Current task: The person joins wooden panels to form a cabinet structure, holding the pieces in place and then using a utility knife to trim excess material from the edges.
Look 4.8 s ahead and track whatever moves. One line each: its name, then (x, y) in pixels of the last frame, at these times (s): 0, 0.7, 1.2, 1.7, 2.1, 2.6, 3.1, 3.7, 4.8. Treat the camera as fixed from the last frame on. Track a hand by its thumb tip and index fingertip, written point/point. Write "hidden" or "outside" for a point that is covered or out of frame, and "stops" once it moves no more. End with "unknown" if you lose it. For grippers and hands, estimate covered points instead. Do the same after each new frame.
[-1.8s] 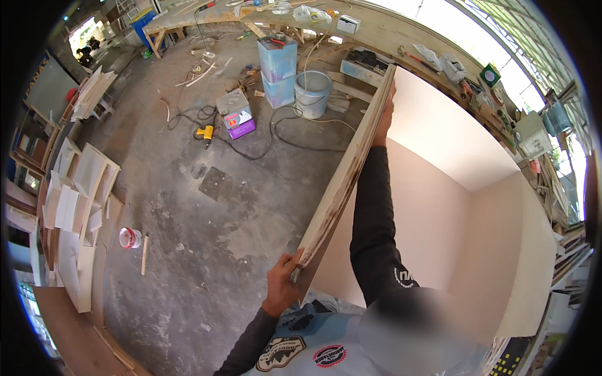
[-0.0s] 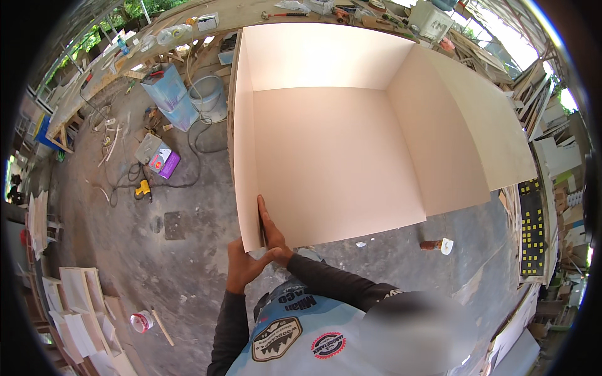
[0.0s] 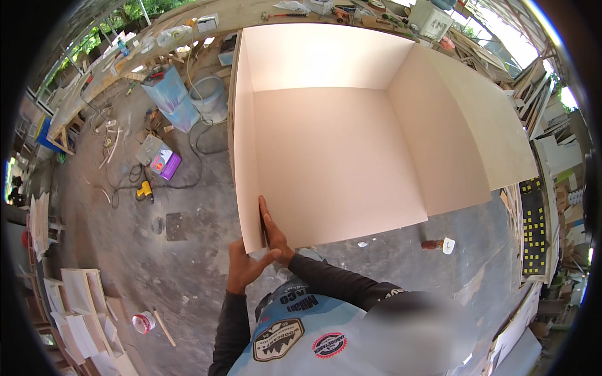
left hand: (280, 250)/(265, 234) (255, 264)/(258, 258) (234, 242)/(258, 231) (233, 178)/(253, 168) (250, 164)/(259, 145) (248, 160)/(259, 144) (240, 144)/(251, 123) (220, 166)/(242, 147) (222, 150)/(244, 131)
right hand: (264, 215)/(261, 198) (258, 91)/(247, 98) (272, 176)/(264, 167) (296, 223)/(296, 210) (283, 119)/(270, 110) (289, 191)/(278, 179) (277, 156)/(269, 139) (252, 38)/(242, 34) (271, 208)/(268, 188)

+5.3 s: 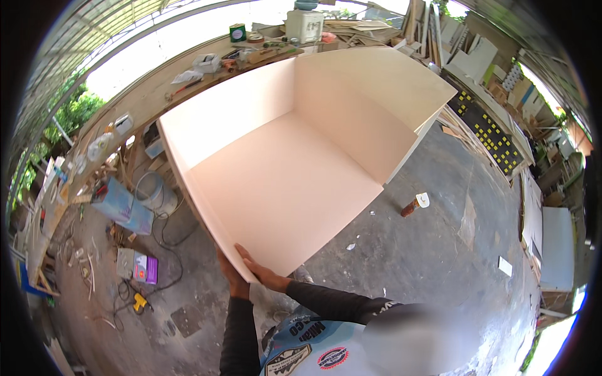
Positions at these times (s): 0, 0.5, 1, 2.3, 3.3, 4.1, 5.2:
left hand: (218, 250)/(225, 237) (213, 266)/(221, 256) (215, 277)/(223, 269) (263, 243)/(241, 237) (253, 241)/(227, 245) (257, 239)/(237, 235) (266, 264)/(245, 266)
right hand: (243, 259)/(236, 244) (167, 158)/(164, 146) (174, 182)/(173, 171) (295, 150)/(299, 133) (218, 229)/(208, 212) (319, 201)/(320, 177) (389, 220)/(384, 221)

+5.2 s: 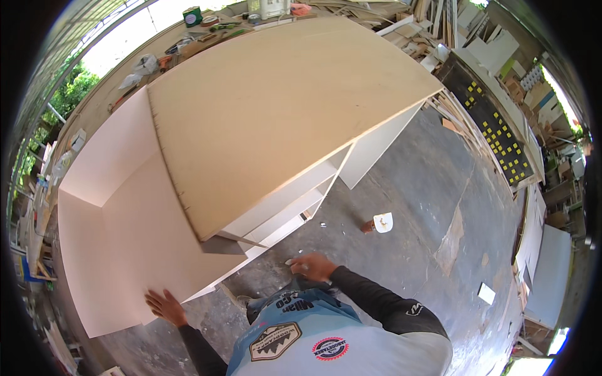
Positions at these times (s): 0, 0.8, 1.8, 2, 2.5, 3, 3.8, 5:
left hand: (165, 289)/(149, 289) (303, 348)/(305, 347) (193, 369)/(194, 367) (203, 367)/(206, 367) (164, 346)/(167, 347) (103, 325)/(106, 325) (75, 286)/(77, 286) (51, 188)/(51, 186)
right hand: (298, 269)/(296, 267) (303, 266)/(304, 263) (177, 315)/(179, 314) (151, 312)/(153, 311) (135, 288)/(137, 288) (127, 271)/(129, 271) (75, 251)/(78, 252) (69, 263)/(71, 268)

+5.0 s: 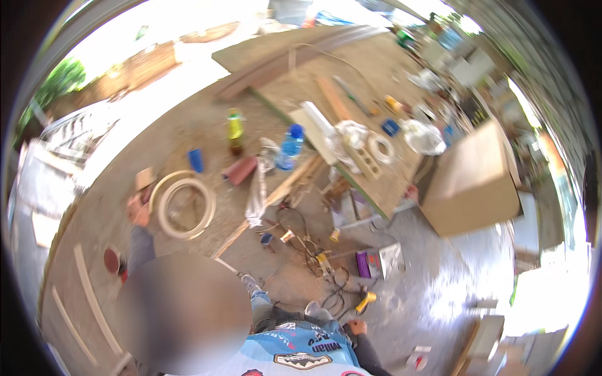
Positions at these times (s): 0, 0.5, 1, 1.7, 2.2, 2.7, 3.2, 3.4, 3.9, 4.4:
red utility knife: (146, 195) (179, 250) (352, 291) outside (346, 360) (361, 314) (331, 311) (322, 317) (336, 333) (352, 350)
long plywood strip: (94, 299) (94, 299) (94, 299) (94, 299) (94, 299) (94, 299) (94, 299) (89, 280) (77, 279) (283, 312)
left hand: (145, 200)/(140, 195) (191, 256)/(185, 254) (339, 320)/(342, 310) (363, 300)/(360, 297) (331, 297)/(329, 292) (267, 311)/(268, 309) (134, 343)/(130, 341) (107, 317)/(100, 317) (97, 303)/(93, 303) (272, 350)/(289, 324)
right hand: (347, 320)/(349, 323) (325, 292)/(326, 290) (349, 299)/(344, 298) outside (341, 360)/(341, 359) (356, 319)/(362, 318) (338, 311)/(339, 309) (321, 311)/(327, 309) (333, 337)/(334, 334) (345, 353)/(344, 351)

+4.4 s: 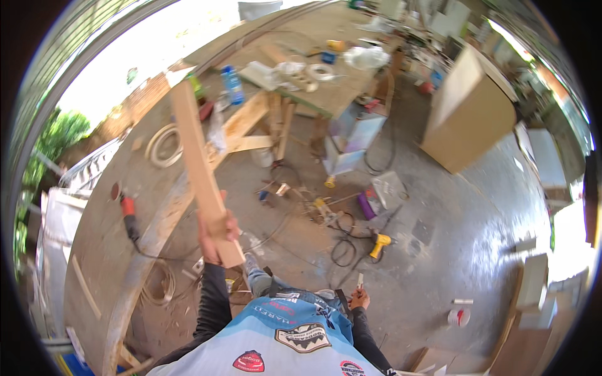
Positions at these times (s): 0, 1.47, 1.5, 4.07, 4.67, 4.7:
red utility knife: (360, 284) hidden hidden (508, 129) (493, 109) (491, 107)
long plywood strip: (203, 171) (545, 252) (543, 253) (486, 79) stops
left hand: (197, 213)/(221, 196) (520, 267)/(524, 258) (516, 266)/(520, 257) (495, 98)/(492, 91) (489, 103)/(485, 100) (489, 103)/(485, 100)
right hand: (356, 291)/(355, 290) (530, 264)/(528, 258) (532, 263)/(529, 257) (508, 130)/(507, 129) (494, 110)/(491, 109) (493, 109)/(491, 107)

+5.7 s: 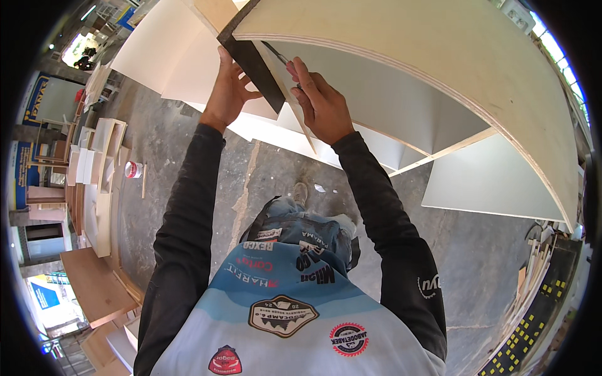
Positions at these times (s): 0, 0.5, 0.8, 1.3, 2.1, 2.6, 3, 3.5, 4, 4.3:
red utility knife: (286, 64) (291, 64) (282, 62) (267, 45) (252, 41) (259, 38) (267, 45) (272, 56) (284, 83) (292, 101)
long plywood strip: (214, 14) (202, 6) (215, 9) (209, 4) outside hidden hidden hidden hidden hidden
left hand: (221, 48)/(257, 50) (226, 46)/(254, 44) (227, 46)/(256, 46) (226, 45)/(254, 45) (221, 45)/(243, 38) (221, 43)/(241, 36) (223, 44)/(242, 37) (220, 45)/(241, 39) (221, 47)/(240, 41) (219, 48)/(239, 43)
right hand: (297, 90)/(298, 58) (300, 92)/(302, 59) (291, 88)/(293, 55) (280, 75)/(276, 47) (251, 77)/(262, 41) (264, 73)/(268, 37) (281, 70)/(271, 43) (288, 84)/(277, 57) (300, 106)/(289, 84) (305, 121)/(295, 100)

